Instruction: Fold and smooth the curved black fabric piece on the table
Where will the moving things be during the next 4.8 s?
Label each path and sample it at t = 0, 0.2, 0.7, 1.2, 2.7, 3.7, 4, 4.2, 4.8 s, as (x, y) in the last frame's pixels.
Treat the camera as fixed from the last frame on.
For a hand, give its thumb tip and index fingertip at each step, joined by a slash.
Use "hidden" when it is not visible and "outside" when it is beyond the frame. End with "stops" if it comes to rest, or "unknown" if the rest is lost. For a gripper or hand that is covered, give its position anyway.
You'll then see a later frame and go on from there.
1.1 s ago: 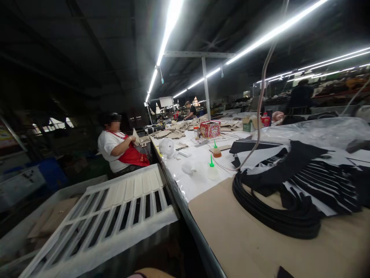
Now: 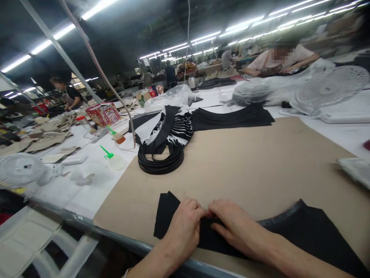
curved black fabric piece: (223, 241) (225, 242) (228, 244) (228, 241) (223, 240) (225, 241) (225, 241) (221, 239) (235, 246)
left hand: (198, 217)/(212, 220) (201, 220)/(213, 225) (203, 225)/(216, 220) (203, 225)/(219, 225) (201, 241)/(215, 226) (200, 229)/(208, 219) (200, 234)/(206, 222) (193, 226)/(200, 218) (217, 231)/(232, 230)
right hand: (217, 226)/(212, 224) (219, 223)/(217, 227) (222, 229)/(218, 224) (229, 231)/(226, 228) (242, 239)/(228, 238) (232, 231)/(230, 235) (233, 233)/(232, 235) (234, 237)/(234, 229) (247, 236)/(238, 231)

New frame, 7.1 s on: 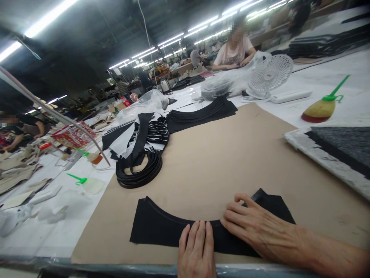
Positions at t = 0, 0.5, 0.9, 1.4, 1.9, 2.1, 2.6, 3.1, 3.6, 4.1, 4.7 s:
curved black fabric piece: (218, 238) (213, 239) (207, 237) (207, 237) (204, 238) (203, 238) (203, 237) (207, 237) (207, 235) stops
left hand: (202, 245)/(210, 225) (198, 247)/(207, 230) (183, 236)/(190, 219) (181, 240)/(189, 226) (183, 241)/(189, 226) (174, 240)/(180, 225) (168, 236)/(173, 221) (190, 227)/(196, 215) (207, 225)/(224, 218) (214, 230)/(222, 216) (216, 234)/(223, 218)
right hand: (233, 228)/(227, 231) (235, 225)/(216, 228) (237, 225)/(215, 226) (239, 225)/(216, 226) (236, 227)/(214, 228) (237, 228)/(213, 227) (232, 225)/(209, 218) (225, 227)/(220, 220) (232, 217)/(227, 221) (236, 215)/(234, 223) (239, 221)/(233, 223)

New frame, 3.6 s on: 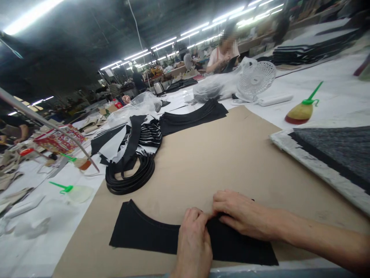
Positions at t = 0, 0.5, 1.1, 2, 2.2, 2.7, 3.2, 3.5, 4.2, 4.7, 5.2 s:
curved black fabric piece: (199, 239) (200, 239) (200, 238) (193, 240) (194, 239) (192, 240) (198, 239) (198, 237) (200, 234) stops
left hand: (200, 229)/(216, 221) (206, 234)/(214, 218) (208, 237)/(215, 220) (217, 223)/(228, 214) (218, 229)/(228, 214) (219, 224)/(227, 211) (225, 220)/(237, 209) (224, 223)/(239, 208) (227, 225)/(237, 207) stops
right hand: (223, 219)/(218, 223) (227, 217)/(225, 225) (230, 223)/(225, 224) (238, 213)/(237, 217) (240, 214)/(238, 218) (247, 213)/(234, 207) (247, 208)/(245, 212) (248, 206)/(251, 213) (254, 204)/(249, 211) (257, 206)/(250, 211) (271, 203)/(250, 203)

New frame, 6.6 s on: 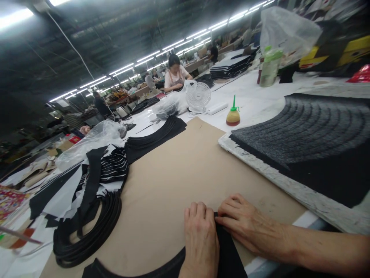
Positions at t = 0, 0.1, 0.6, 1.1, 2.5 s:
curved black fabric piece: (178, 266) (178, 266) (179, 265) (174, 269) outside
left hand: (207, 217)/(214, 220) (206, 216)/(213, 220) (202, 218)/(210, 217) (200, 218)/(209, 219) (198, 222)/(206, 218)
right hand: (227, 225)/(217, 227) (227, 225)/(218, 227) (227, 224)/(217, 226) (229, 223)/(215, 222) (213, 223)/(214, 224)

